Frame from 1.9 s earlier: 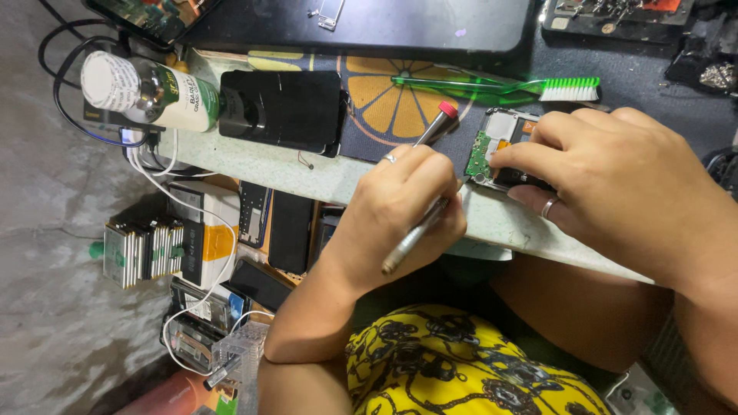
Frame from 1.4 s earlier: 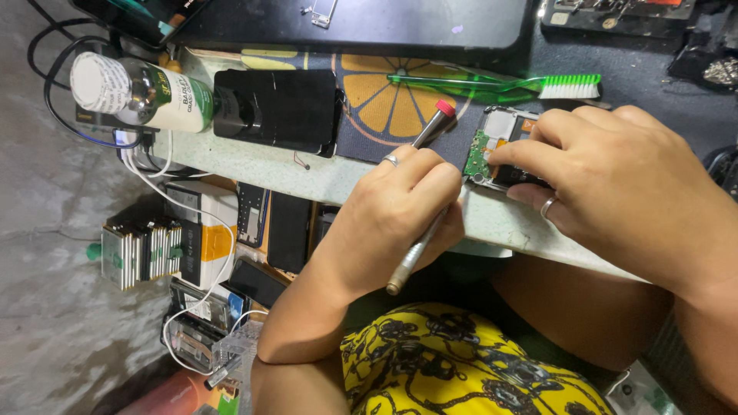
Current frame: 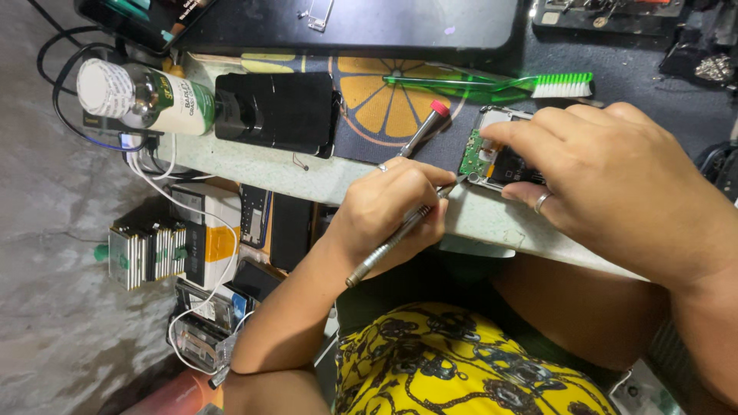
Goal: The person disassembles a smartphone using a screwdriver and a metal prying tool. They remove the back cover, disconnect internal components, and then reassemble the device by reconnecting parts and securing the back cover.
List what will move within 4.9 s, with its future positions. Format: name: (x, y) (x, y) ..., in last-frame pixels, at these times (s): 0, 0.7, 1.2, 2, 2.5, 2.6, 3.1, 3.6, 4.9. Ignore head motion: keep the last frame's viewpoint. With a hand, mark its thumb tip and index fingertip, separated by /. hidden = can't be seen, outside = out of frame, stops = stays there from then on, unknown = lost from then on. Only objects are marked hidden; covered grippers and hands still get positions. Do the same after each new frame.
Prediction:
metal prying knife: (398, 236) (426, 258) (422, 258) (432, 254) (437, 258) stops
left hand: (440, 203)/(430, 199) (458, 212)/(441, 219) (449, 218)/(447, 209) (465, 209)/(442, 217) (464, 215)/(439, 230) (457, 221)/(449, 218) (461, 212)/(455, 207) (466, 209)/(450, 220) (459, 207)/(451, 210)

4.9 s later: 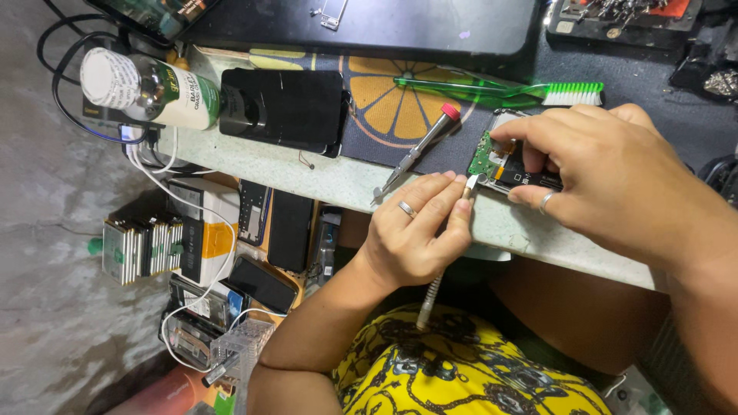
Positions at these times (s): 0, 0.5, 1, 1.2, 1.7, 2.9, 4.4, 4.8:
metal prying knife: (445, 254) (440, 250) (426, 239) (421, 233) (422, 238) (427, 242) (439, 240) (464, 260)
left hand: (467, 204)/(458, 207) (463, 204)/(460, 198) (464, 196)/(451, 187) (463, 192)/(448, 182) (461, 195)/(449, 186) (468, 193)/(452, 187) (470, 204)/(473, 193) (485, 206)/(473, 205)
right hand: (517, 200)/(504, 140) (529, 218)/(519, 133) (530, 210)/(529, 135) (530, 208)/(530, 136) (532, 212)/(527, 140) (534, 210)/(527, 139) (530, 208)/(526, 141) (537, 205)/(527, 146)

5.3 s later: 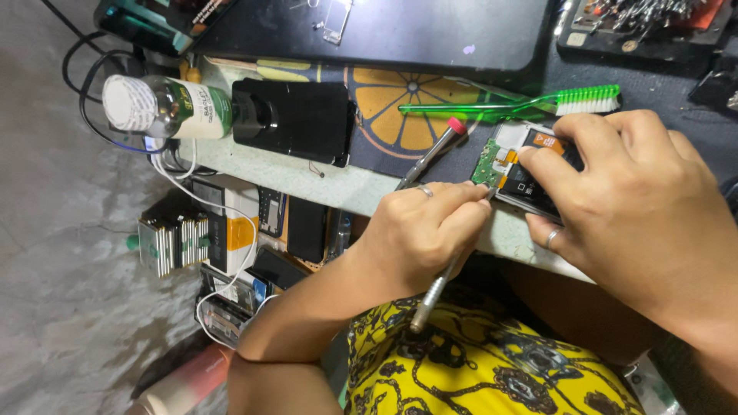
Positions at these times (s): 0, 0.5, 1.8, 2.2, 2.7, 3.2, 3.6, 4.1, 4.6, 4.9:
metal prying knife: (449, 265) (463, 275) (465, 275) (466, 275) (462, 271) (460, 270) (446, 276) (337, 194) (358, 127) (355, 137)
opened smartphone: (542, 181) (538, 178) (533, 188) (530, 191) (522, 182) (519, 185) (527, 182) (510, 179) (566, 204) (566, 204)
small green circuit board with flex cable: (485, 166) (485, 166) (485, 166) (485, 166) (485, 166) (485, 166) (485, 166) (479, 157) (483, 154) (495, 146)
left hand: (474, 224)/(479, 209) (486, 217)/(477, 212) (485, 219)/(478, 213) (485, 218)/(477, 214) (484, 215)/(472, 220) (482, 210)/(470, 217) (476, 229)/(469, 228) (382, 192)/(361, 178) (372, 164)/(356, 131) (377, 171)/(362, 142)
right hand: (539, 217)/(531, 153) (538, 214)/(535, 153) (532, 222)/(529, 159) (527, 223)/(529, 162) (515, 217)/(503, 166) (521, 204)/(513, 168) (518, 199)/(517, 167) (515, 185)/(486, 164) (508, 161)/(486, 156) (533, 131)/(531, 119)

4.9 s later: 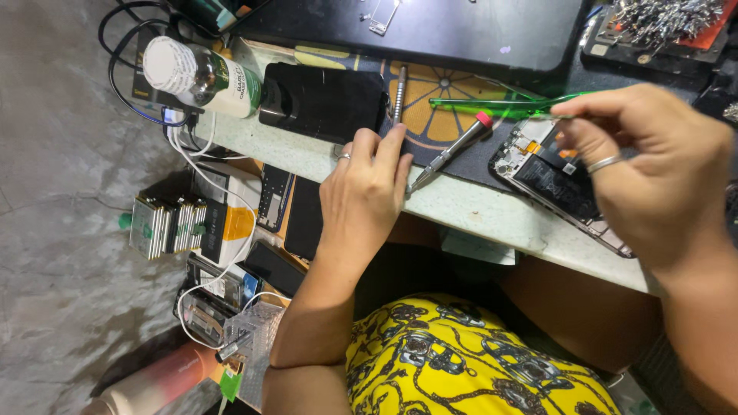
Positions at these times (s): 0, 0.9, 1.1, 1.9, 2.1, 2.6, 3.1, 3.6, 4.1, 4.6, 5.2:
metal prying knife: (397, 119) (418, 110) stops
small green circuit board with flex cable: (525, 139) (559, 122) (561, 124) (556, 124) (555, 126) (554, 132) (554, 138) (558, 136) (557, 145) (556, 142) (552, 150)
left hand: (411, 155)/(403, 124) (544, 153)/(533, 144) (535, 157)/(525, 147) (531, 154)/(523, 111) (526, 153)/(520, 109) (492, 138)/(488, 119) (518, 147)/(528, 127) (526, 144)/(527, 121) (536, 150)/(540, 136) (531, 151)/(533, 138) (519, 151)/(529, 139)
right hand: (571, 118)/(569, 108) (595, 120)/(581, 133) (595, 119)/(580, 132) (586, 129)/(568, 137) (583, 128)/(564, 137) (632, 100)/(644, 80) (593, 118)/(602, 98) (588, 118)/(614, 87) (583, 137)/(644, 78) (578, 131)/(656, 71) (635, 100)/(722, 46)

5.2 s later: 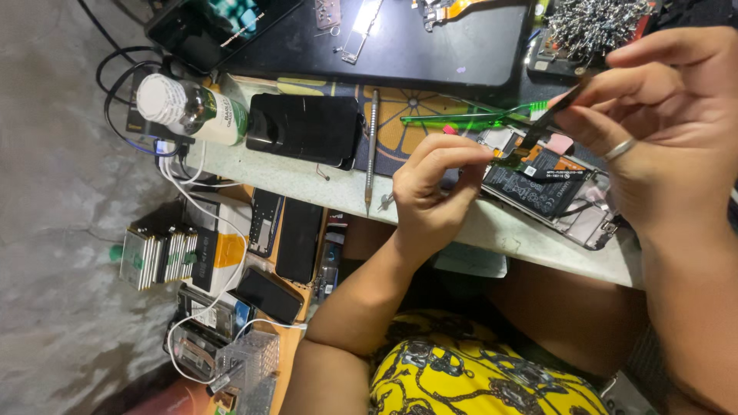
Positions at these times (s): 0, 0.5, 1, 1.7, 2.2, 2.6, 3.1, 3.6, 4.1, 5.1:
opened smartphone: (550, 188) (550, 188) (550, 188) (538, 183) (545, 180) (549, 182) (530, 183) stops
red-capped screwdriver: (445, 135) (445, 135) (445, 135) (429, 153) (436, 151) (428, 146) (428, 144) (428, 145) (435, 151) (430, 146)
left hand: (481, 163)/(485, 150) (448, 12)/outside (444, 29)/(451, 25) (428, 178)/(431, 163) (422, 174)/(433, 150) (420, 171)/(429, 147) (421, 172)/(430, 150) (424, 172)/(429, 148) (430, 175)/(437, 150) (424, 173)/(432, 148)
right hand: (570, 114)/(630, 67) (656, 83)/(707, 38) (648, 74)/(671, 56) (537, 194)/(546, 153) (549, 181)/(542, 147) (554, 176)/(562, 128) (530, 183)/(534, 141) (531, 172)/(531, 148) (519, 160)/(524, 142) (550, 120)/(557, 100)

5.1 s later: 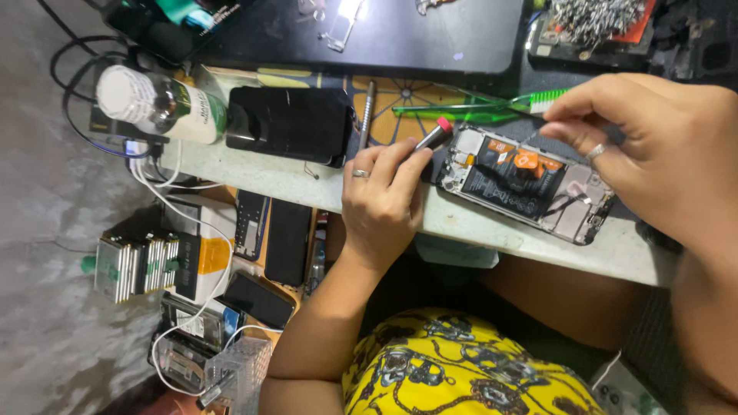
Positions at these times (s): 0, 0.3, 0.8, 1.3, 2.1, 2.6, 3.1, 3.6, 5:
opened smartphone: (526, 184) (526, 184) (524, 180) (513, 181) (558, 113) (567, 122) (554, 128) (535, 135) (507, 180)
left hand: (415, 174)/(423, 148) (414, 172)/(424, 148) (413, 165)/(423, 143) (410, 168)/(418, 144) (410, 164)/(418, 143) (415, 165)/(422, 141) (416, 162)/(419, 138) (465, 153)/(431, 70) (429, 196)/(407, 159)
right hand: (548, 119)/(556, 96) (572, 152)/(578, 140) (539, 173)/(549, 145) (513, 231)/(505, 163) (634, 103)/(606, 71) (648, 84)/(617, 69) (635, 96)/(603, 76) (629, 97)/(657, 40) (554, 185)/(534, 155)

